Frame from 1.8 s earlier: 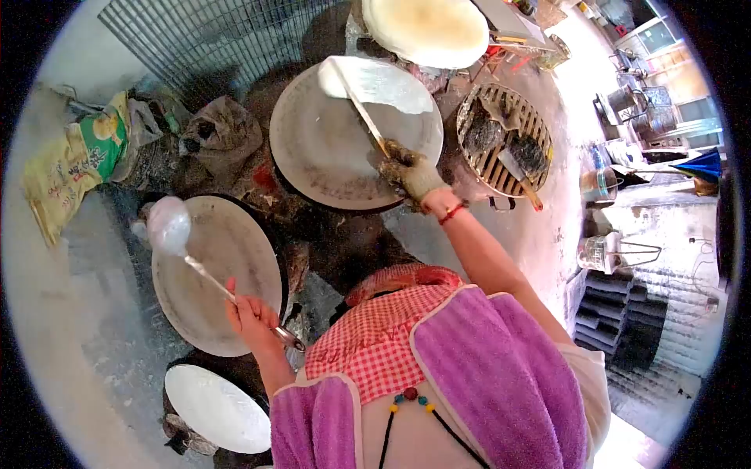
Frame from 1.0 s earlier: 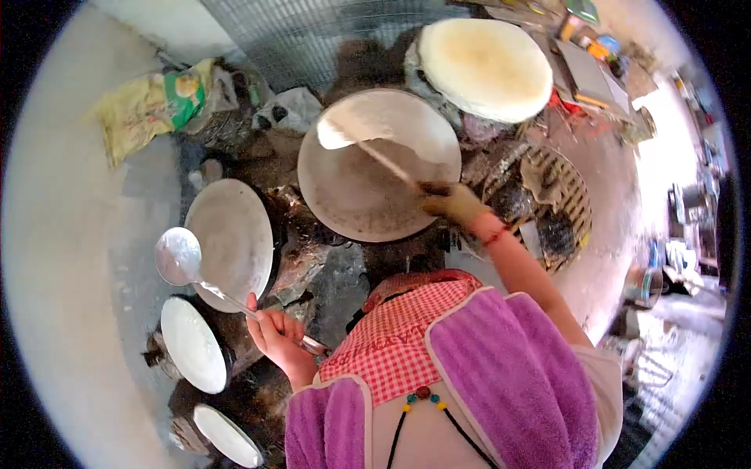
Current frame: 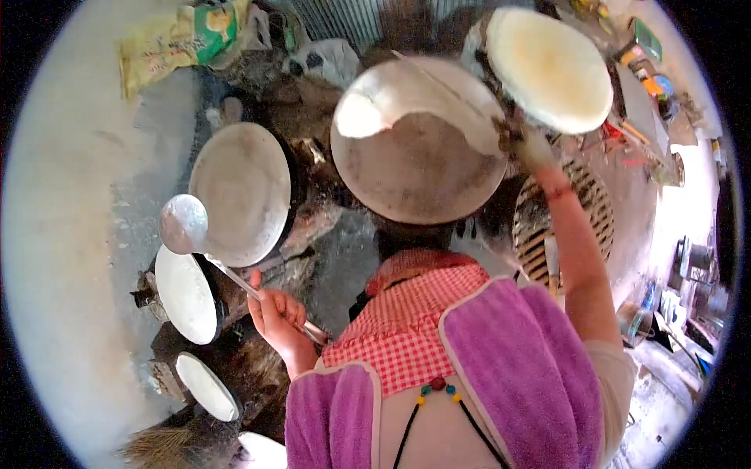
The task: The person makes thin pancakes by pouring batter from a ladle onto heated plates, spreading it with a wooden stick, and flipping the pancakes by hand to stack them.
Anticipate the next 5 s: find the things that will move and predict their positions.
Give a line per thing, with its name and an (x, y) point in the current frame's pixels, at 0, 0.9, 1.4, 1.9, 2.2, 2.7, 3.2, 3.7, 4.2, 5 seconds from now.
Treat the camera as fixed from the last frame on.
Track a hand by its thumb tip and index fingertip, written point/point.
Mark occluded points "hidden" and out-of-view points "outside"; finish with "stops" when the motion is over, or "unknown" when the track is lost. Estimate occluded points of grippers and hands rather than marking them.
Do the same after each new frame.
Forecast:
metal ladle: (221, 266) (321, 186) (377, 231) (205, 275) (203, 284) (212, 294) (266, 325) (247, 304) (210, 298) (381, 261)
flat wooden spreading stick: (452, 93) (414, 160) (494, 238) (348, 185) (436, 207) (477, 201) (470, 156) (457, 174) (465, 169) (470, 190)
left hand: (260, 289)/(257, 271) (322, 248)/(312, 219) (343, 287)/(346, 258) (229, 306)/(236, 291) (224, 311)/(230, 299) (238, 319)/(243, 305) (296, 349)/(302, 331) (269, 327)/(276, 311) (241, 319)/(242, 305) (390, 283)/(398, 268)
right hand: (496, 143)/(487, 127) (465, 190)/(462, 176) (470, 294)/(477, 282) (351, 230)/(351, 231) (443, 264)/(442, 264) (487, 265)/(492, 259) (491, 199)/(496, 196) (459, 228)/(469, 204) (464, 219)/(472, 201) (530, 233)/(523, 215)

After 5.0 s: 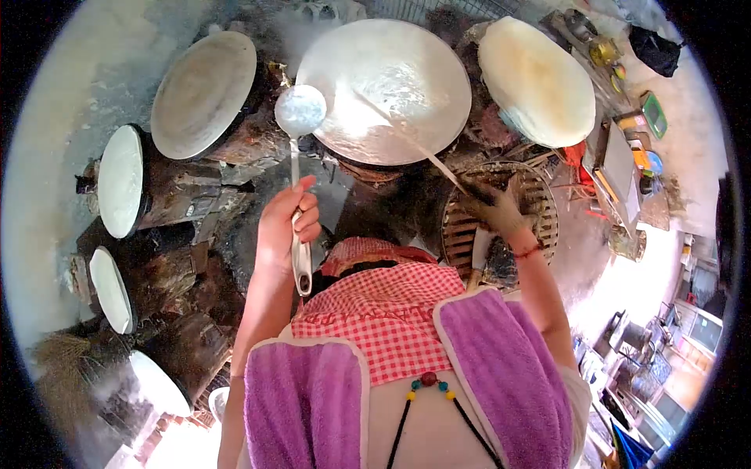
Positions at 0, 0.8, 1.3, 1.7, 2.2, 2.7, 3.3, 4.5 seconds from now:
metal ladle: (295, 162) (288, 184) (225, 371) (265, 430) (287, 385) (259, 420) outside (164, 93)
flat wooden spreading stick: (411, 141) (355, 143) (279, 249) (245, 390) (267, 390) (250, 395) (219, 441) (237, 84)
left hand: (296, 186)/(310, 178) (277, 227)/(306, 202) (236, 383)/(227, 371) (275, 428)/(271, 420) (291, 385)/(298, 382) (260, 418)/(259, 414) outside/(235, 467) (160, 100)/(181, 96)
right hand: (461, 202)/(459, 185) (408, 189)/(408, 162) (340, 266)/(323, 249) (252, 384)/(248, 373) (262, 386)/(261, 377) (252, 377)/(248, 378) (215, 421)/(222, 425) (249, 166)/(261, 141)

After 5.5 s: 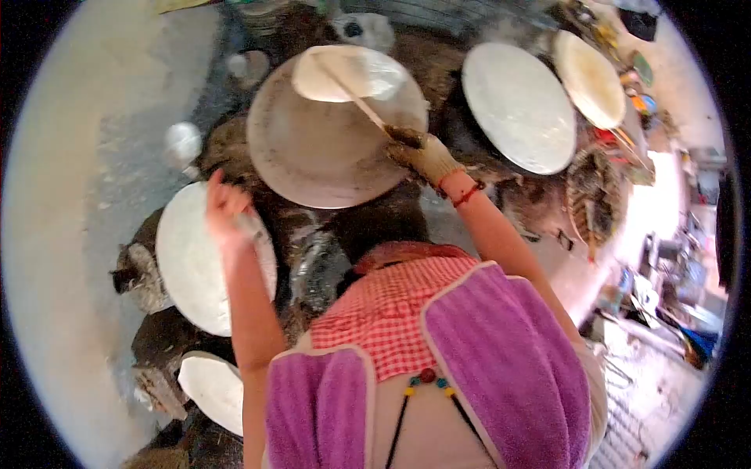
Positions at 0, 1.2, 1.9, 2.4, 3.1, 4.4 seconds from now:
metal ladle: (208, 184) (218, 334) (214, 352) (195, 316) (263, 200) (226, 375)
flat wooden spreading stick: (354, 97) (366, 102) (312, 120) (320, 124) (320, 138) (369, 167)
left hand: (209, 185)/(219, 176) (248, 329)/(240, 315) (245, 345)/(235, 331) (227, 313)/(222, 299) (290, 253)/(268, 234) (249, 382)/(245, 368)
right hand: (397, 153)/(398, 135) (407, 124)/(398, 109) (383, 127)/(366, 113) (399, 115)/(384, 103) (395, 137)/(384, 125) (412, 219)/(409, 222)

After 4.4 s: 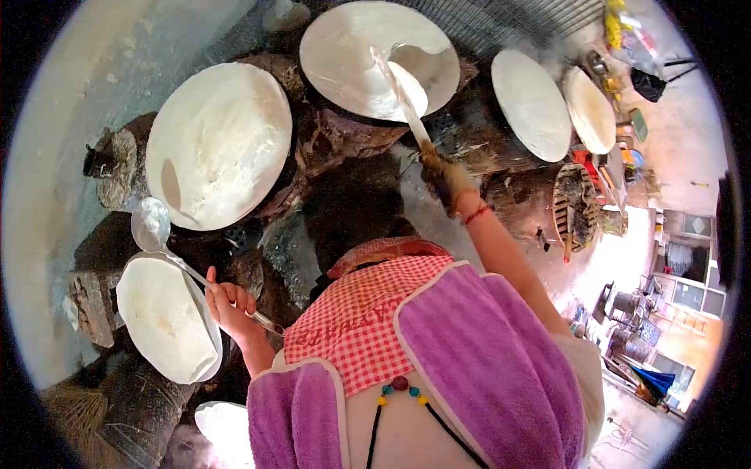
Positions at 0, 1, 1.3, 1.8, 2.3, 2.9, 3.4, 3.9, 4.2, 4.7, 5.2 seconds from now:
metal ladle: (185, 267) (290, 222) (316, 163) (363, 74) (389, 103) (411, 51) (324, 178) (283, 263) (248, 311) (218, 334) (233, 406)
flat wooden spreading stick: (402, 101) (441, 93) (438, 50) (454, 53) (438, 98) (412, 109) (391, 114) (341, 434) (332, 451) (241, 226) (223, 159)
left hand: (212, 282)/(211, 266) (327, 238)/(315, 223) (352, 194)/(338, 177) (377, 104)/(370, 102) (397, 107)/(399, 115) (394, 66)/(424, 60) (308, 191)/(337, 153) (288, 259)/(291, 255) (245, 308)/(246, 307) (208, 336)/(199, 314) (251, 427)/(235, 396)
right hand: (429, 156)/(422, 161) (470, 133)/(465, 135) (466, 100)/(459, 95) (460, 103)/(457, 92) (446, 131)/(443, 122) (441, 138)/(432, 125) (452, 148)/(441, 140) (427, 351)/(391, 358) (396, 383)/(370, 391) (334, 245)/(310, 239) (293, 174)/(279, 166)

